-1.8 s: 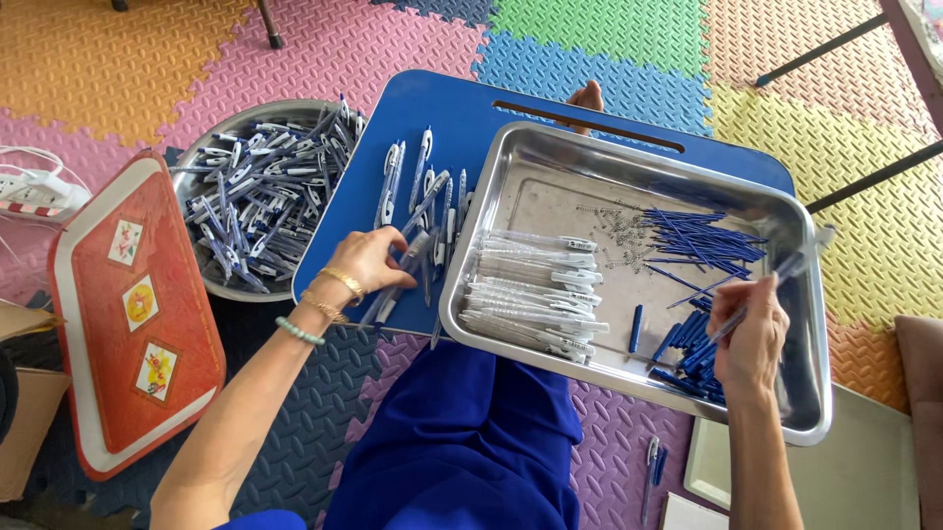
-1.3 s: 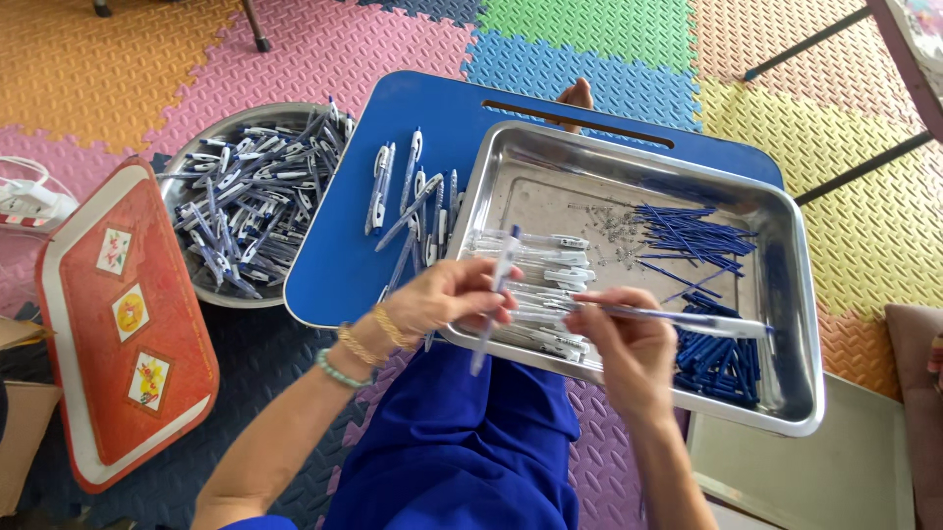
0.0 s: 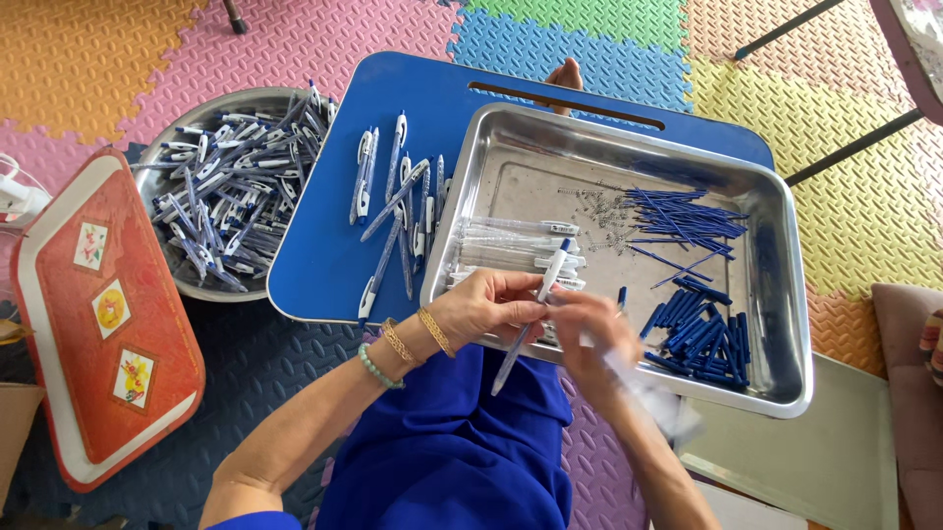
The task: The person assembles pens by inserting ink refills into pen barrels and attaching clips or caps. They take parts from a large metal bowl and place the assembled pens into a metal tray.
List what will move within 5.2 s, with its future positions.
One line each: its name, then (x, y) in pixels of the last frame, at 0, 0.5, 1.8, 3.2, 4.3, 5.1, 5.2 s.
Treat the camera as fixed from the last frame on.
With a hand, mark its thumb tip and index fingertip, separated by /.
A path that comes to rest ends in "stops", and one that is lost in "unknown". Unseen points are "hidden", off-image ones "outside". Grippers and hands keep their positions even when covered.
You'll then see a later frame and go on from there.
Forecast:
blue click pen with white clip: (637, 386) (676, 227) (716, 221) (720, 251) (714, 312) (670, 316) (668, 319)
clear pen with white clip: (532, 315) (549, 337) (571, 162) hidden hidden hidden hidden
clear pen with white clip: (379, 271) (379, 271) hidden (408, 233) (557, 326) (550, 324) (548, 322)
dark blue pen plunger: (566, 244) (619, 277) hidden hidden hidden hidden hidden
left hand: (543, 314)/(556, 282) (565, 338)/(595, 300) (587, 167)/(582, 172) (427, 246)/(424, 205) (567, 330)/(581, 306) (566, 329)/(577, 293) (565, 329)/(575, 293)
right hand: (556, 310)/(552, 317) (642, 249)/(618, 280) (678, 234)/(668, 235) (674, 265)/(644, 270) (655, 288)/(622, 312) (574, 308)/(586, 303) (569, 308)/(583, 303)

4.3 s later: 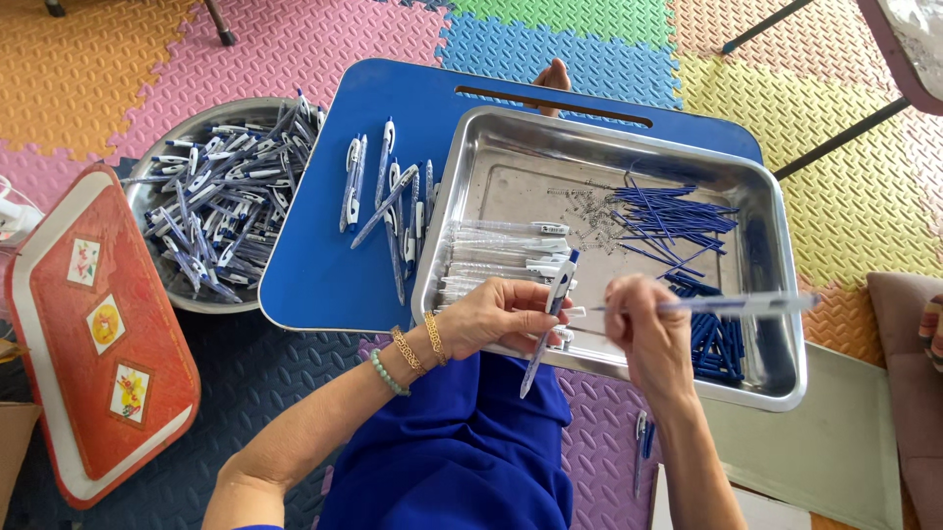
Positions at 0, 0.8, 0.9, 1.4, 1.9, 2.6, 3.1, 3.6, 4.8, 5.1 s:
blue click pen with white clip: (704, 305) (660, 310) (659, 313) (677, 331) (730, 236) (755, 262) (768, 194) (766, 200) (758, 265) (740, 305)
clear pen with white clip: (548, 324) (543, 322) (541, 320) (542, 323) (563, 351) (556, 331) (568, 198) (512, 255) hidden hidden
clear pen with white clip: (383, 206) (383, 206) (383, 206) (383, 206) (383, 206) (383, 206) (383, 206) (383, 206) (372, 205) (426, 219)
dark blue pen plunger: (573, 256) (566, 255) (565, 255) (583, 262) (644, 286) hidden hidden hidden hidden hidden
left hand: (559, 328)/(573, 303) (558, 327)/(568, 291) (557, 326)/(567, 291) (559, 321)/(569, 290) (584, 350)/(610, 304) (578, 329)/(612, 297) (580, 205)/(584, 206) (524, 278)/(539, 273) (368, 196)/(380, 211) (440, 240)/(445, 197)
right hand: (645, 282)/(614, 307) (565, 305)/(577, 300) (560, 306)/(575, 300) (581, 303)/(586, 307) (685, 244)/(649, 276) (722, 273)/(704, 265) (728, 202)/(710, 209) (734, 196)/(720, 195) (729, 260)/(699, 275) (676, 291)/(673, 295)

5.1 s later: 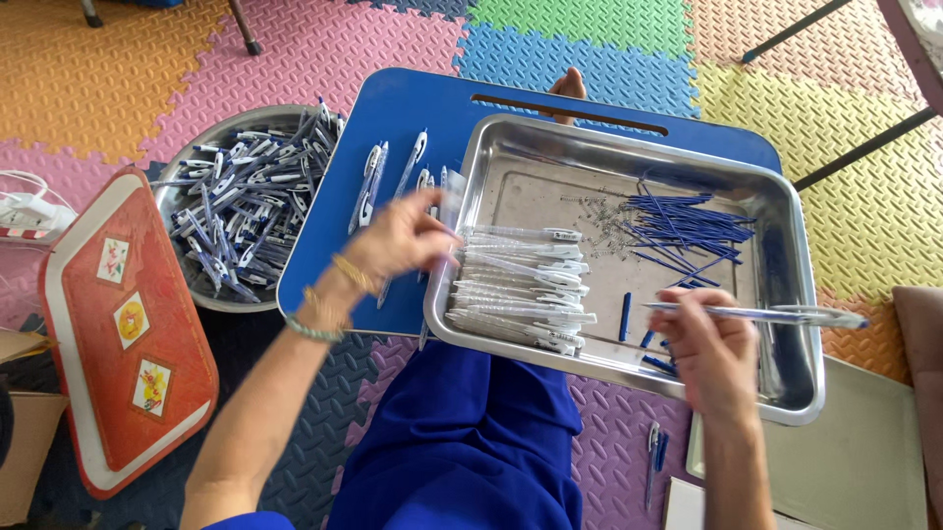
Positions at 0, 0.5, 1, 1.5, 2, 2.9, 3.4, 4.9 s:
blue click pen with white clip: (754, 314) (679, 312) (665, 321) (653, 354) (689, 261) (842, 247) (760, 261) (722, 186)
clear pen with white clip: (439, 221) (541, 312) (543, 316) (541, 324) (553, 330) (569, 317) (619, 257) (533, 219)
dark blue pen plunger: hidden (573, 251) (578, 257) (576, 259) (612, 276) (750, 258) hidden hidden
thin blue ink refill: hidden hidden hidden hidden hidden (654, 270) (705, 233) hidden
left hand: (453, 243)/(459, 201) (550, 317)/(564, 283) (552, 325)/(569, 286) (553, 327)/(562, 290) (571, 329)/(589, 301) (578, 317)/(614, 293) (634, 271)/(662, 255) (530, 221)/(550, 211)
right hand: (689, 298)/(686, 302) (586, 296)/(595, 294) (567, 305)/(576, 301) (563, 311)/(577, 311) (621, 262)/(600, 251) (794, 245)/(777, 249) (756, 284)/(764, 311) (706, 205)/(698, 227)

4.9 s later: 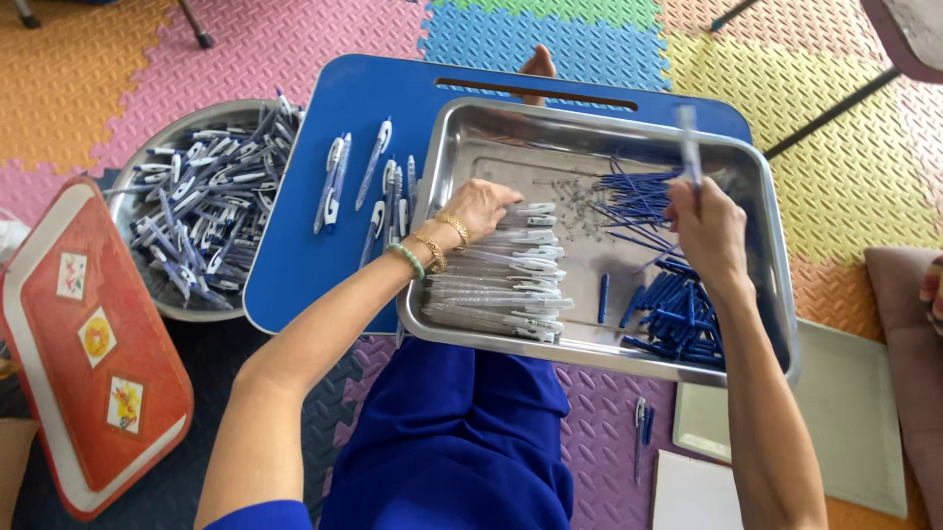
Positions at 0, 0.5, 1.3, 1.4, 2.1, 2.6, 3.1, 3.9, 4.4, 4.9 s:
blue click pen with white clip: (691, 165) (728, 228) (685, 289) (671, 301) (657, 309) (697, 354) (715, 208) (675, 220) (694, 206) (759, 206)
clear pen with white clip: (368, 244) (368, 244) (456, 261) (495, 293) (525, 319) (527, 319) (543, 349) (588, 220) (601, 178) (563, 155)
dark blue pen plunger: hidden hidden (475, 179) (524, 210) (560, 247) (569, 247) (637, 267) hidden hidden hidden
left hand: (503, 212)/(523, 201) (389, 210)/(382, 206) (465, 259)/(480, 224) (502, 286)/(523, 253) (535, 319)/(551, 274) (540, 315)/(556, 279) (558, 344)/(588, 306) (598, 221)/(611, 229) (610, 172)/(604, 179) (566, 147)/(564, 155)
right hand: (677, 185)/(670, 208) (696, 222)/(661, 245) (604, 283)/(608, 273) (589, 285)/(595, 278) (557, 294)/(570, 292) (597, 310)/(590, 320) (678, 221)/(643, 261) (648, 216)/(618, 225) (664, 207)/(645, 211) (707, 212)/(702, 214)

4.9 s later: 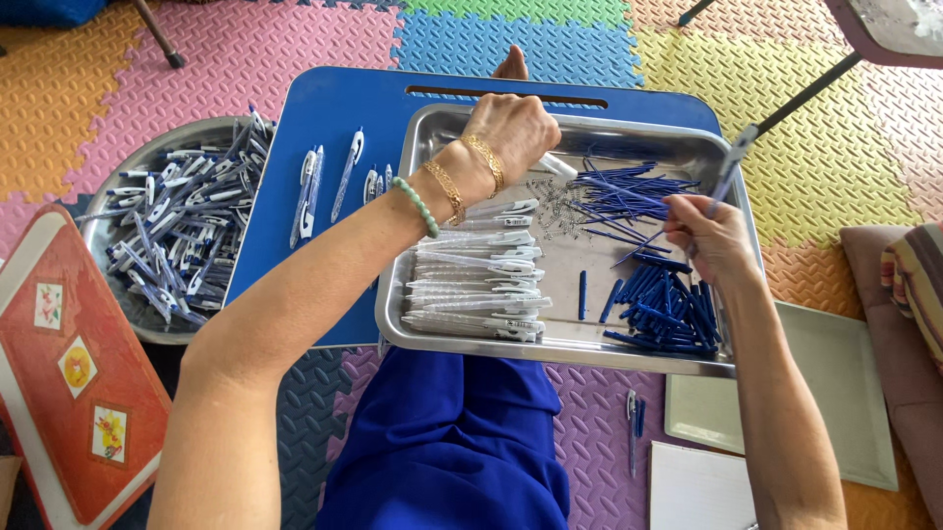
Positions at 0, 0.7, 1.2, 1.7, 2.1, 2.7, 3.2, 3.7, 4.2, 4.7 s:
blue click pen with white clip: (722, 188) (676, 181) (726, 160) (734, 203) (757, 234) (625, 311) (627, 336) (555, 416) (622, 278) (768, 241)
clear pen with white clip: (523, 147) (489, 214) hidden hidden hidden hidden hidden hidden hidden hidden
clear pen with white clip: (362, 219) (362, 219) (362, 219) (354, 220) (327, 176) (475, 307) (486, 324) (496, 314) (502, 348) (504, 368)
dark blue pen plunger: hidden hidden hidden hidden (342, 104) (534, 236) (541, 258) (535, 258) (567, 301) (692, 267)
left hand: (528, 139)/(527, 147) (531, 222)/(534, 204) (524, 177)/(542, 185) (376, 198)/(367, 194) (352, 148)/(358, 128) (499, 271)/(522, 264) (506, 290)/(532, 281) (515, 300)/(528, 282) (529, 323)/(551, 311) (540, 337)/(570, 334)
right hand: (672, 197)/(669, 200) (634, 207)/(632, 200) (693, 179)/(698, 168) (691, 210)/(675, 216) (701, 223)/(678, 251) (539, 286)/(553, 283) (536, 310)/(551, 310) (510, 323)/(516, 327) (566, 293)/(554, 295) (730, 240)/(712, 254)

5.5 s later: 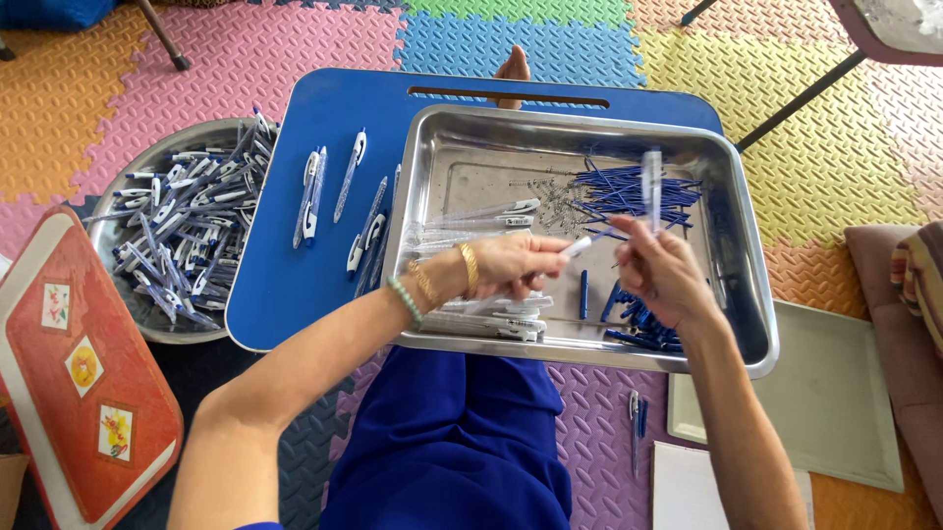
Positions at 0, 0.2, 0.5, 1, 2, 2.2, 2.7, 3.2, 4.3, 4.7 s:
blue click pen with white clip: (651, 209) (651, 199) (734, 167) (703, 155) (733, 204) (739, 223) (691, 258) (540, 257) (617, 323) (620, 325)
clear pen with white clip: (530, 269) (543, 254) (518, 208) (561, 191) (480, 199) stops
clear pen with white clip: (365, 227) (365, 227) (365, 227) (365, 227) (365, 227) (365, 227) (350, 197) (492, 350) (506, 342) (503, 345)
left hand: (567, 261)/(578, 246) (579, 246)/(588, 230) (550, 220)/(550, 209) (572, 212)/(565, 192) (467, 187)/(470, 180) (385, 191)/(380, 176) (371, 201)/(369, 195) (489, 369)/(503, 376) (517, 343)/(527, 303) (518, 345)/(526, 302)
right hand: (640, 222)/(619, 222) (628, 212)/(623, 216) (712, 171)/(705, 175) (678, 168)/(670, 175) (733, 196)/(691, 220) (737, 210)/(697, 240) (682, 252)/(645, 279) (533, 272)/(500, 280) (529, 321)/(543, 314) (527, 318)/(541, 315)

